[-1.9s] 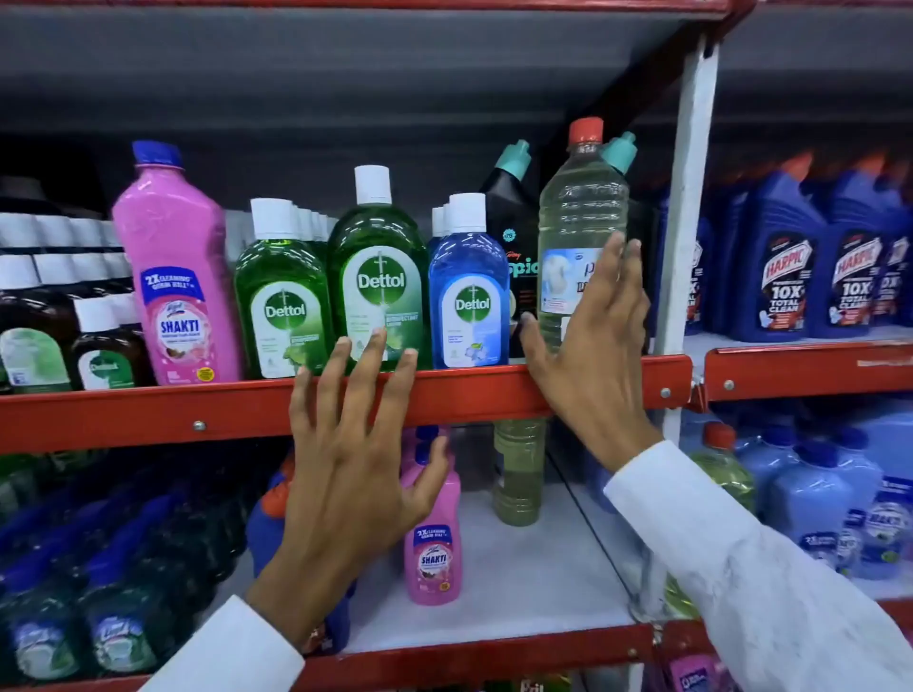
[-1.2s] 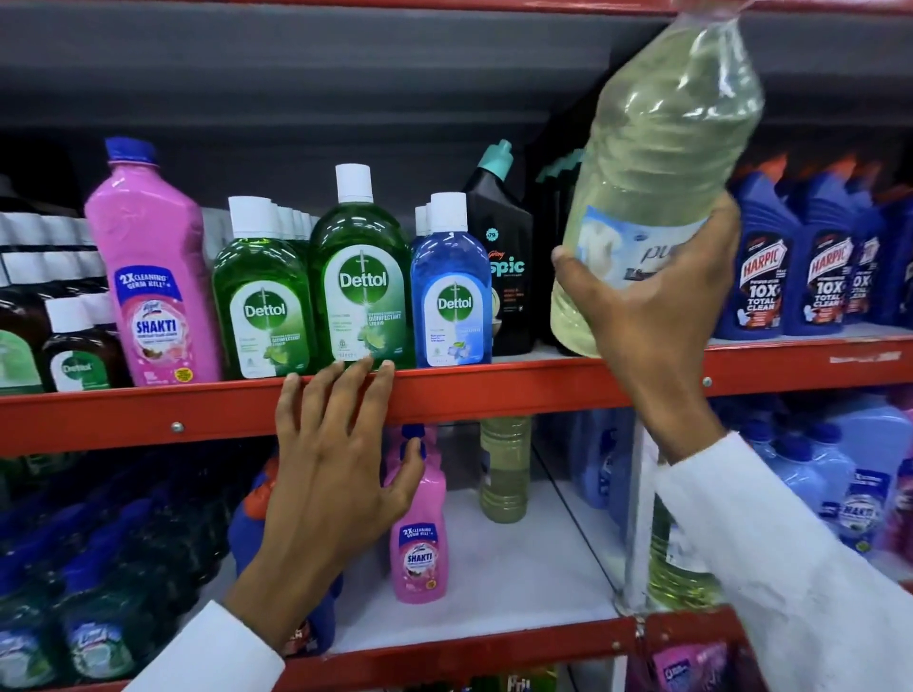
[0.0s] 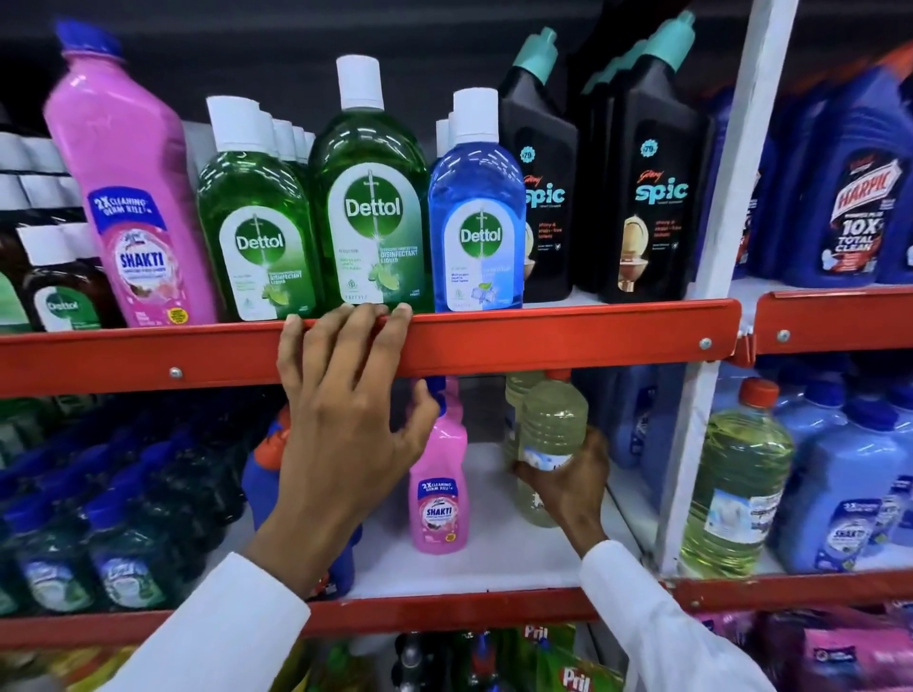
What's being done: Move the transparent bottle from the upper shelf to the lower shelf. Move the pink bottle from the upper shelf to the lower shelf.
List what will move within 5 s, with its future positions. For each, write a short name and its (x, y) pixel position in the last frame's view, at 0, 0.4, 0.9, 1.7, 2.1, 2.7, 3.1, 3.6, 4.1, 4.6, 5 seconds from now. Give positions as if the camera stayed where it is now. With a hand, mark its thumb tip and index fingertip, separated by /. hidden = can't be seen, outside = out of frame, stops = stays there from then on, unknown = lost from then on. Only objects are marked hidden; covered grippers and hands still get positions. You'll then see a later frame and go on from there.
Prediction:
clear yellow-liquid bottle with red cap: (738, 482) (738, 482) (746, 483) (739, 502) (578, 475) (561, 477) stops
pink Shakti bottle with blue cap: (128, 183) (128, 183) (128, 183) (128, 183) (128, 183) (128, 183) (128, 183) (128, 183) (6, 139) (289, 361) (444, 490)
left hand: (412, 376)/(389, 310) (423, 382)/(396, 308) (414, 374)/(378, 310) (427, 377)/(396, 313) (417, 389)/(395, 310) (411, 401)/(390, 311) (237, 394)/(198, 327) (177, 426)/(144, 339) (186, 425)/(142, 328) (267, 406)/(214, 317) (272, 395)/(226, 322)
right hand: (512, 468)/(563, 431) (521, 480)/(577, 424) (683, 513)/(762, 471) (636, 535)/(714, 482) (534, 509)/(591, 460) (522, 473)/(637, 411) (339, 348)/(392, 221) (84, 220)/(84, 65) outside (188, 356)/(301, 148) (402, 482)/(470, 397)

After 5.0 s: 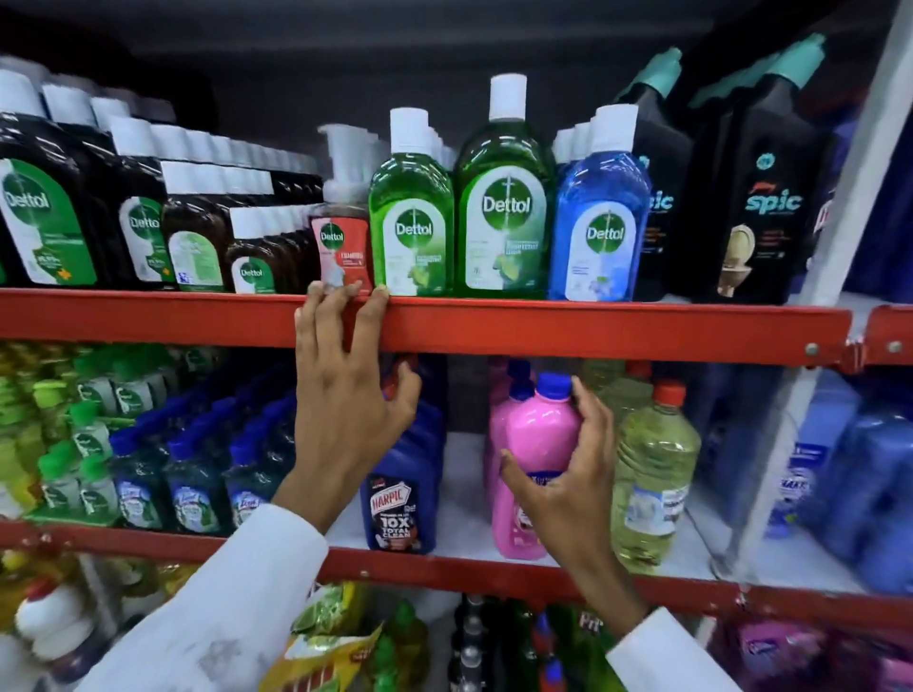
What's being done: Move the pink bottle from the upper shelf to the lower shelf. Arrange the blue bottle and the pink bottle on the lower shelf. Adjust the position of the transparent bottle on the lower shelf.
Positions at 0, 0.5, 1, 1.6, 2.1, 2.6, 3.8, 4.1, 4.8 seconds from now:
pink Shakti bottle with blue cap: (536, 464) (517, 476) stops
left hand: (403, 362)/(374, 296) (400, 361)/(373, 295) (363, 417)/(339, 383) (391, 540)/(385, 495) (392, 541)/(382, 492) (470, 543)/(464, 512) (516, 531)/(499, 482) (512, 533)/(497, 491) (505, 520)/(488, 513)
right hand: (503, 451)/(572, 381) (488, 462)/(544, 408) (487, 470)/(543, 430) (419, 538)/(429, 503) (416, 538)/(428, 505) (559, 559)/(557, 510) (535, 540)/(532, 479) (536, 541)/(540, 476) (611, 568)/(594, 534)

